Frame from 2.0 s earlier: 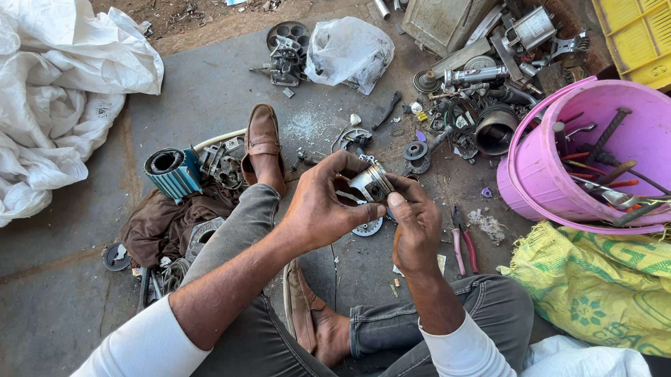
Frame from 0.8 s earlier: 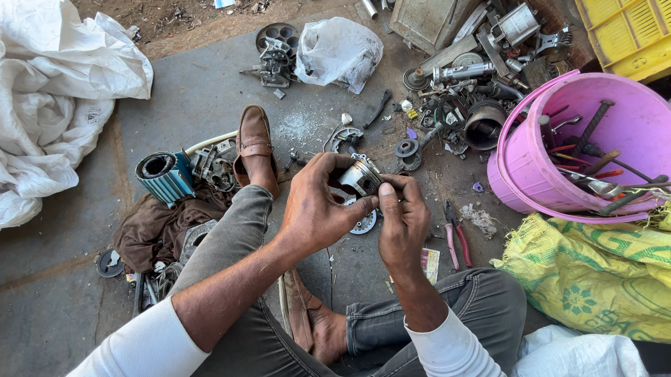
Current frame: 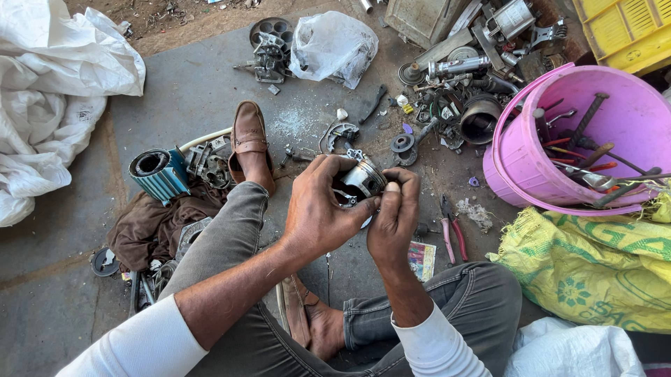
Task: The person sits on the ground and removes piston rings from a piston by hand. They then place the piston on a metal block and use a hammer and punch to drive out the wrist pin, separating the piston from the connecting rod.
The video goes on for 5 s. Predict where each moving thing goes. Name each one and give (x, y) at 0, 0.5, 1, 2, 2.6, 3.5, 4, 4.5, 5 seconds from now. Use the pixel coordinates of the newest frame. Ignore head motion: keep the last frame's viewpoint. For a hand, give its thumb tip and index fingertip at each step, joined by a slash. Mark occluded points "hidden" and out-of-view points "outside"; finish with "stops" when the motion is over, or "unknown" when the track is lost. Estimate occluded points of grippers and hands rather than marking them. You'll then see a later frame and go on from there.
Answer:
silver engine piston: (363, 178) (367, 182) (374, 186) (365, 185) (369, 197) (326, 220) (331, 192) (351, 178) (357, 173)
thin piston ring: hidden hidden hidden (379, 186) (383, 199) (330, 248) hidden hidden hidden
left hand: (373, 202)/(352, 167) (377, 206)/(360, 168) (382, 210)/(367, 175) (358, 208)/(369, 158) (355, 217)/(380, 174) (328, 219)/(311, 210) (333, 177)/(317, 195) (333, 165)/(349, 192) (330, 150)/(372, 183)
right hand: (395, 187)/(384, 177) (400, 181)/(389, 183) (409, 178)/(397, 184) (394, 194)/(382, 197) (395, 203)/(385, 205) (349, 242)/(348, 238) (312, 237)/(317, 238) (350, 204)/(344, 201) (390, 184)/(390, 154)

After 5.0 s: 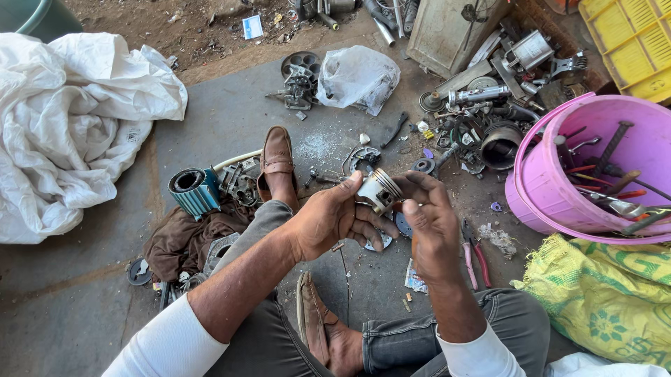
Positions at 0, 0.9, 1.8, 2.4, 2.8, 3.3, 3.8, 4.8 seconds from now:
silver engine piston: (379, 192) (390, 197) (390, 198) (389, 200) (389, 200) (391, 198) (395, 203) (397, 205)
left hand: (354, 170)/(392, 201) (386, 209)/(395, 198) (393, 221)/(392, 193) (395, 227)/(386, 202) (394, 227)/(385, 201) (394, 222)/(391, 196) (381, 202)/(401, 200) (385, 205)/(385, 190)
right hand: (409, 202)/(409, 174) (417, 191)/(415, 182) (410, 204)/(415, 202) (409, 207)/(419, 204) (408, 208)/(423, 202) (417, 201)/(430, 196) (418, 214)/(425, 187) (386, 232)/(405, 191)

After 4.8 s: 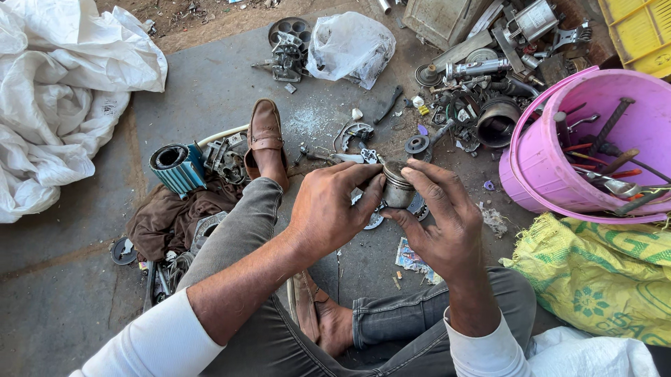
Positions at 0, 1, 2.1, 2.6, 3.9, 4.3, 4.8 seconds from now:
silver engine piston: (396, 185) (398, 186) (393, 183) (412, 185) (388, 174) (385, 176) (381, 192)
left hand: (383, 184)/(383, 169) (385, 190)/(380, 173) (379, 181)/(371, 176) (397, 192)/(393, 158) (394, 200)/(376, 158) (384, 203)/(376, 160) (377, 214)/(379, 173)
right hand: (383, 214)/(406, 170) (384, 211)/(407, 171) (378, 206)/(403, 170) (406, 214)/(434, 167) (409, 180)/(419, 181) (405, 184)/(413, 181) (410, 188)/(419, 184)

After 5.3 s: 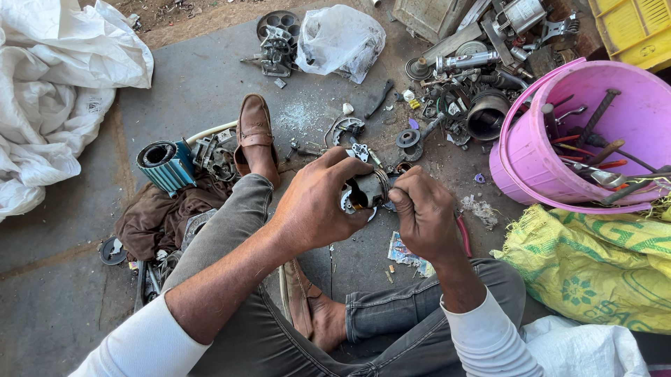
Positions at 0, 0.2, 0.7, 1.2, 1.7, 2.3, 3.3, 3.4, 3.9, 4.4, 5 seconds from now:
silver engine piston: (369, 190) (375, 193) (379, 203) (375, 194) (378, 190) (350, 170) (362, 173) (363, 173) (346, 152) (325, 136) (309, 121)
thin piston ring: (384, 184) (390, 189) (397, 198) (389, 193) (392, 190) hidden hidden hidden hidden hidden hidden
left hand: (369, 214)/(369, 170) (365, 220)/(372, 174) (363, 228)/(379, 185) (363, 221)/(378, 178) (364, 211)/(386, 185) (342, 179)/(359, 161) (362, 199)/(353, 163) (364, 198)/(355, 160) (354, 174)/(335, 148) (334, 154)/(311, 134) (318, 139)/(293, 120)
right hand: (390, 188)/(398, 193) (400, 181)/(407, 192) (411, 177)/(418, 184) (395, 196)/(403, 199) (402, 186)/(408, 194) (364, 198)/(363, 211) (372, 194)/(376, 186) (375, 195)/(380, 187) (422, 195)/(428, 174) (486, 194)/(477, 183) (431, 211)/(437, 201)

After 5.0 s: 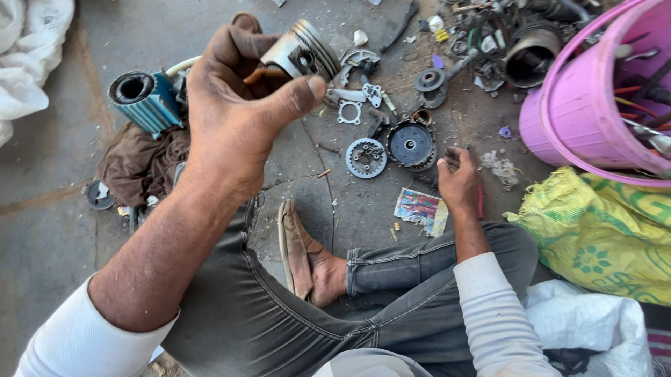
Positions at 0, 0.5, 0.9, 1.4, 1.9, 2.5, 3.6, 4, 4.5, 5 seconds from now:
silver engine piston: (302, 54) (236, 29) (231, 20) (302, 68) (374, 133) (378, 136) (372, 121) (385, 125) (406, 154) (414, 155)
short dark metal punch: (328, 149) (328, 149) (342, 152) (376, 160) (478, 184) (462, 192) (435, 186) (453, 181) (483, 164) (490, 171)
left hand: (315, 84)/(279, 52) (247, 54)/(208, 39) (251, 54)/(209, 29) (319, 109)/(281, 58) (380, 174)/(351, 115) (384, 162)/(366, 126) (355, 102)/(365, 119) (393, 163)/(369, 113) (387, 187)/(391, 146) (373, 208)/(401, 91)
right hand: (441, 161)/(450, 149) (374, 170)/(364, 158) (334, 151)/(328, 144) (347, 145)/(357, 113) (443, 173)/(500, 129) (427, 162)/(437, 145) (415, 165)/(420, 150) (434, 160)/(433, 147) (456, 162)/(451, 120) (424, 193)/(426, 118)

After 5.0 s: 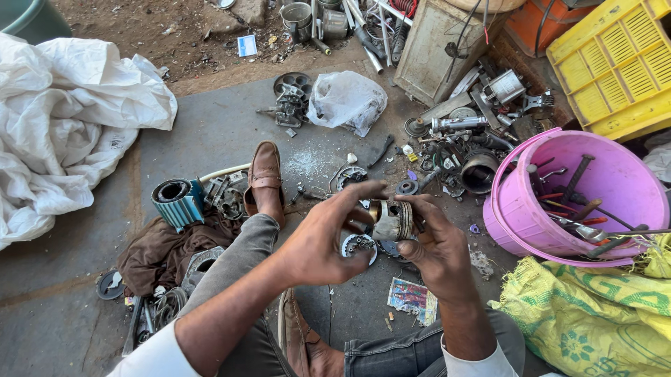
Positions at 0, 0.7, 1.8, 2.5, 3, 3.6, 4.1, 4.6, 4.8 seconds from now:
silver engine piston: (392, 221) (378, 228) (375, 228) (376, 228) (387, 239) (383, 226) (385, 226) (363, 209) (346, 190)
thin piston ring: hidden hidden (391, 222) (393, 221) (405, 231) (400, 220) (404, 221) hidden hidden
short dark metal punch: (427, 215) (433, 220) (411, 232) (411, 233) hidden hidden hidden hidden hidden
left hand: (367, 255)/(380, 182) (382, 258)/(382, 207) (378, 255)/(375, 207) (380, 252)/(378, 207) (386, 266)/(390, 219) (373, 253)/(387, 209) (369, 249)/(387, 213) (348, 220)/(365, 195) (340, 211)/(336, 177)
right hand: (401, 246)/(399, 202) (420, 237)/(415, 225) (403, 241)/(405, 232) (404, 242)/(407, 234) (436, 217)/(438, 213) (404, 221)/(409, 223) (414, 211)/(412, 219) (396, 227)/(394, 235) (358, 237)/(364, 241)

